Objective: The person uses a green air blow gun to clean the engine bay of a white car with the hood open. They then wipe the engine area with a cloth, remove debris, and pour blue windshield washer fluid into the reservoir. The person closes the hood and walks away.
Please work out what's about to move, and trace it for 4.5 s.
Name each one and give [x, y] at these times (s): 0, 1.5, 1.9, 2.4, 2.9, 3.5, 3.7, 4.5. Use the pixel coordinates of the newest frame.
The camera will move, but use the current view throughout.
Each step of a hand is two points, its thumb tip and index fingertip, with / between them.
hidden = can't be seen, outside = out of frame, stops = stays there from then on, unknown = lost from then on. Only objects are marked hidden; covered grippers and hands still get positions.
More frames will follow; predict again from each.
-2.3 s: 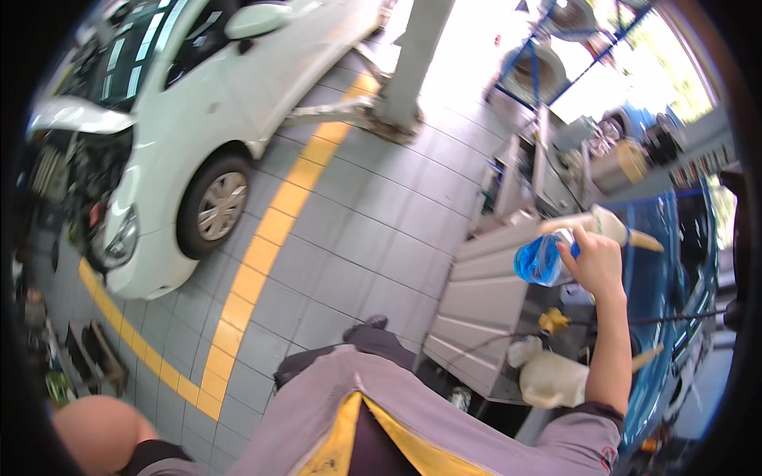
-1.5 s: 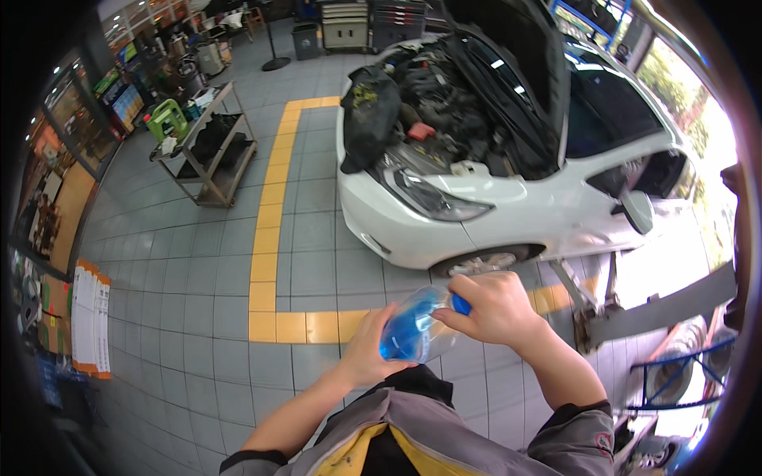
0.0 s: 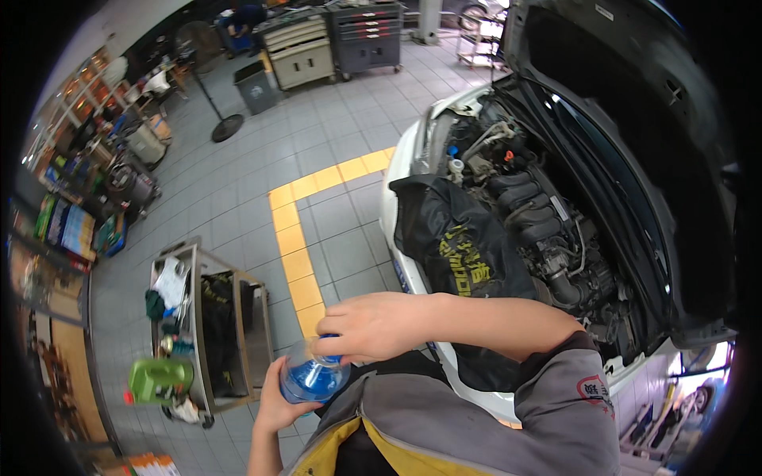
clear bottle of blue washer fluid: [314, 376] [415, 181] stops
small blue bottle screw cap: [327, 347] [460, 335] [465, 333] [463, 337] [462, 337] [461, 335] [460, 335] [462, 328]
left hand: [323, 407]/[289, 356] [410, 188]/[406, 170] stops
right hand: [346, 366]/[331, 348] [451, 331]/[455, 330] [457, 331]/[459, 329] [455, 334]/[457, 333] [454, 336]/[455, 334] [452, 332]/[453, 331] [451, 331]/[453, 331] [454, 326]/[455, 325]

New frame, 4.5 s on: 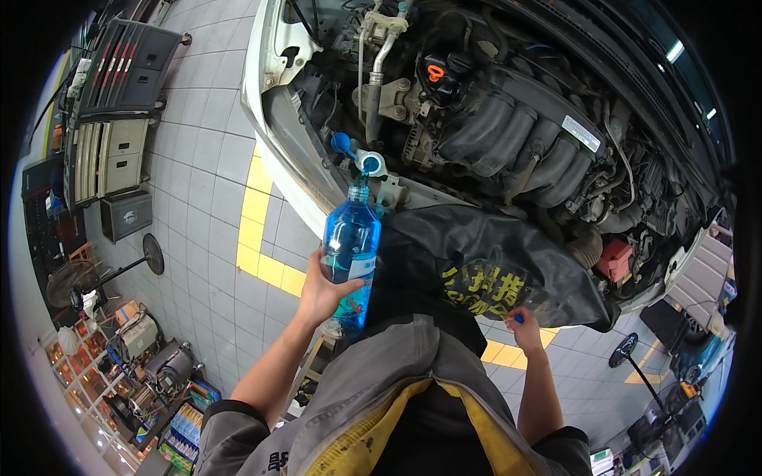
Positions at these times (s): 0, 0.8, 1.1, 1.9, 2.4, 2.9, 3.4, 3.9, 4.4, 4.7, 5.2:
clear bottle of blue washer fluid: [351, 255] [352, 251] [347, 251] [329, 256] [320, 252] [310, 249] [310, 246] [311, 244] [317, 247] [316, 247] [385, 301]
small blue bottle screw cap: [518, 318] [519, 316] [466, 211] hidden hidden [414, 170] [405, 167] hidden hidden hidden hidden
blue washer reservoir flip cap: [341, 142] [341, 142] [341, 142] [374, 162] [385, 160] [378, 146] [379, 150] [381, 159] [384, 164] [386, 164] [370, 165]
left hand: [361, 282]/[325, 250] [360, 280]/[324, 243] [355, 288]/[321, 246] [337, 293]/[301, 251] unknown
right hand: [509, 322]/[509, 317] [509, 319]/[507, 313] [451, 217]/[443, 202] [394, 162]/[375, 153] [420, 198]/[382, 176] [412, 172]/[394, 136] [398, 170]/[386, 143] [409, 186]/[390, 157] [413, 199]/[386, 167] [416, 208]/[390, 173] [422, 270]/[414, 251]

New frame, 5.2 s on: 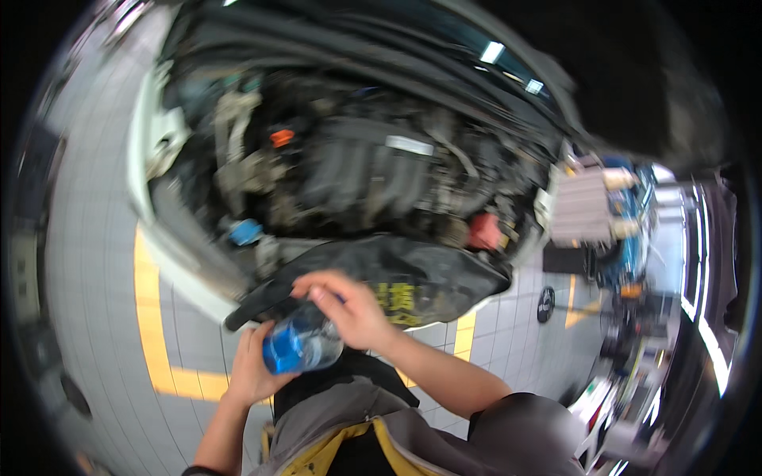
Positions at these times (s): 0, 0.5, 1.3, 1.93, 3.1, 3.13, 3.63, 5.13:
clear bottle of blue washer fluid: [301, 343] [480, 381] [550, 337] [575, 328] [615, 225] [615, 224] [619, 212] [605, 193]
small blue bottle screw cap: hidden hidden [583, 319] [607, 313] [629, 234] [630, 232] [638, 219] [616, 185]
left hand: [294, 373]/[272, 323] [468, 402]/[479, 361] [539, 357]/[547, 319] [574, 345]/[572, 313] [614, 226]/[613, 217] [615, 224]/[614, 215] [620, 208]/[617, 210] [605, 195]/[604, 188]
right hand: [319, 289]/[306, 278] [529, 384]/[536, 374] [579, 326]/[578, 310] [603, 317]/[607, 313] [627, 233]/[629, 229] [627, 230]/[629, 227] [636, 218]/[637, 208] [592, 228]/[586, 230]

